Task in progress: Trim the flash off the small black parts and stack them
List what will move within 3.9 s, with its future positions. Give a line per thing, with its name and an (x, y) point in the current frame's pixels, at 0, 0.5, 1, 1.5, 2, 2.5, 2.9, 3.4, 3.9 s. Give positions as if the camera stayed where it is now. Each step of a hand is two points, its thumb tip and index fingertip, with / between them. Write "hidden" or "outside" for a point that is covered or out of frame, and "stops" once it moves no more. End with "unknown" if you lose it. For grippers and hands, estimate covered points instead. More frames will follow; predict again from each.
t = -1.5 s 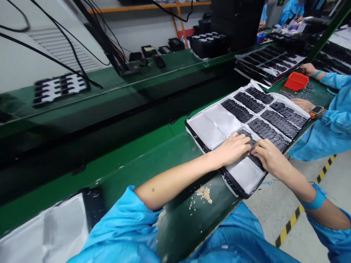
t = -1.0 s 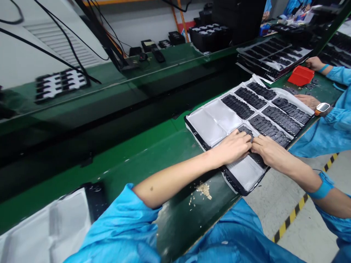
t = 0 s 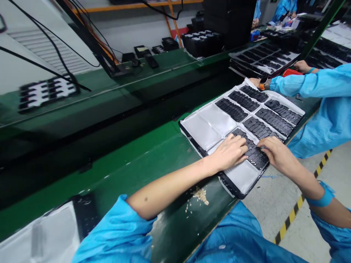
left hand: (248, 158)/(242, 155) (247, 157)/(242, 154) (245, 154)/(242, 154) (244, 152)/(241, 153) (245, 150)/(241, 152) (243, 152)/(242, 153) (247, 159)/(247, 157) (247, 159)/(246, 158) (247, 162)/(250, 160)
right hand: (261, 147)/(256, 150) (260, 147)/(251, 148) (258, 149)/(247, 152) (259, 148)/(250, 153) (257, 147)/(248, 153) (260, 145)/(252, 149) (272, 158)/(256, 160) (270, 159)/(256, 162) (269, 160)/(257, 165)

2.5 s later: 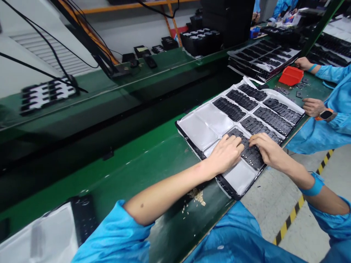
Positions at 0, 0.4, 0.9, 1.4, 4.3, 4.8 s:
small black plastic plate: hidden hidden hidden hidden (140, 131) (158, 191)
left hand: (240, 152)/(239, 153) (244, 159)/(245, 157) (244, 160)/(244, 158) (245, 162)/(248, 160) (143, 135)/(141, 131) (151, 209)/(138, 194)
right hand: (258, 145)/(249, 149) (270, 159)/(254, 160) (268, 159)/(253, 163) (267, 160)/(254, 165) unknown

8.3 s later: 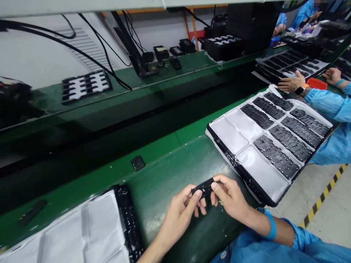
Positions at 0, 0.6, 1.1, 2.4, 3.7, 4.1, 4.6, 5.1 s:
left hand: (204, 189)/(203, 200) (197, 191)/(195, 209) (186, 195)/(199, 184) (194, 195)/(196, 202) (199, 196)/(196, 205) (200, 197)/(198, 204) (200, 198)/(197, 208) (202, 199)/(198, 209)
right hand: (210, 183)/(209, 188) (207, 180)/(202, 185) (207, 178)/(196, 179) (201, 184)/(198, 186) (206, 184)/(201, 189) (210, 187)/(204, 189) (209, 188)/(202, 194) (207, 189)/(205, 197)

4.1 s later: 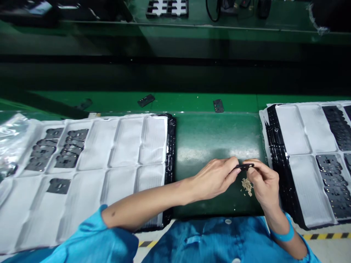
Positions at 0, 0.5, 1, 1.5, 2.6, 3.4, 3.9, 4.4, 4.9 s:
small black plastic plate: (245, 166) (242, 167) (242, 170) (245, 174) (241, 171) (258, 169) (253, 170) (251, 169) (260, 168)
left hand: (238, 171)/(233, 175) (237, 171)/(231, 177) (238, 173)/(231, 179) (242, 178)/(237, 181) (235, 163)/(229, 175) (242, 184)/(243, 189) (248, 167)/(246, 171) (242, 167)/(246, 170) (236, 176)/(245, 178)
right hand: (247, 168)/(241, 165) (247, 168)/(239, 169) (252, 170)/(241, 173) (251, 177)/(247, 182) (252, 176)/(243, 190) (266, 174)/(261, 180) (258, 175)/(254, 180) (256, 175)/(252, 180) (266, 172)/(261, 177)

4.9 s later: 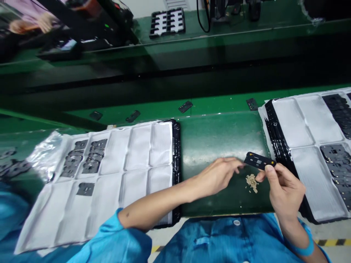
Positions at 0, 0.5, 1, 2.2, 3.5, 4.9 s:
small black plastic plate: (259, 161) (250, 163) (249, 164) (241, 174) (238, 174) (234, 172)
left hand: (237, 172)/(246, 173) (242, 159)/(246, 161) (242, 160)/(244, 163) (237, 167)/(238, 174) (233, 173)/(235, 177) (229, 167)/(236, 171)
right hand: (265, 165)/(262, 170) (255, 169)/(253, 170) (254, 169)/(252, 169) (250, 169)/(242, 169) (250, 165)/(237, 173) (244, 171)/(236, 167)

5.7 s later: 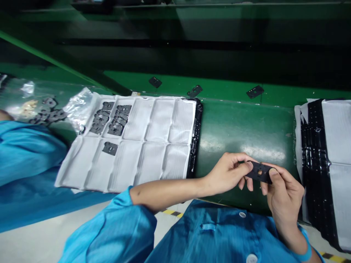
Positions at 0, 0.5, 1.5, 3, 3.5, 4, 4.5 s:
small black plastic plate: (259, 172) (247, 159) (239, 127) stops
small black plastic plate: (194, 91) (194, 91) (207, 87) (290, 172) (288, 172) stops
left hand: (257, 165)/(262, 172) (243, 154)/(249, 156) (209, 97)/(205, 89) (266, 171)/(256, 174) (265, 172)/(254, 174) (263, 169)/(257, 172) (258, 161)/(250, 168)
right hand: (269, 169)/(260, 166) (257, 161)/(250, 157) (261, 164)/(256, 156) (275, 165)/(266, 163) (273, 166)/(263, 165) (275, 169)/(268, 168) (272, 170)/(266, 170)

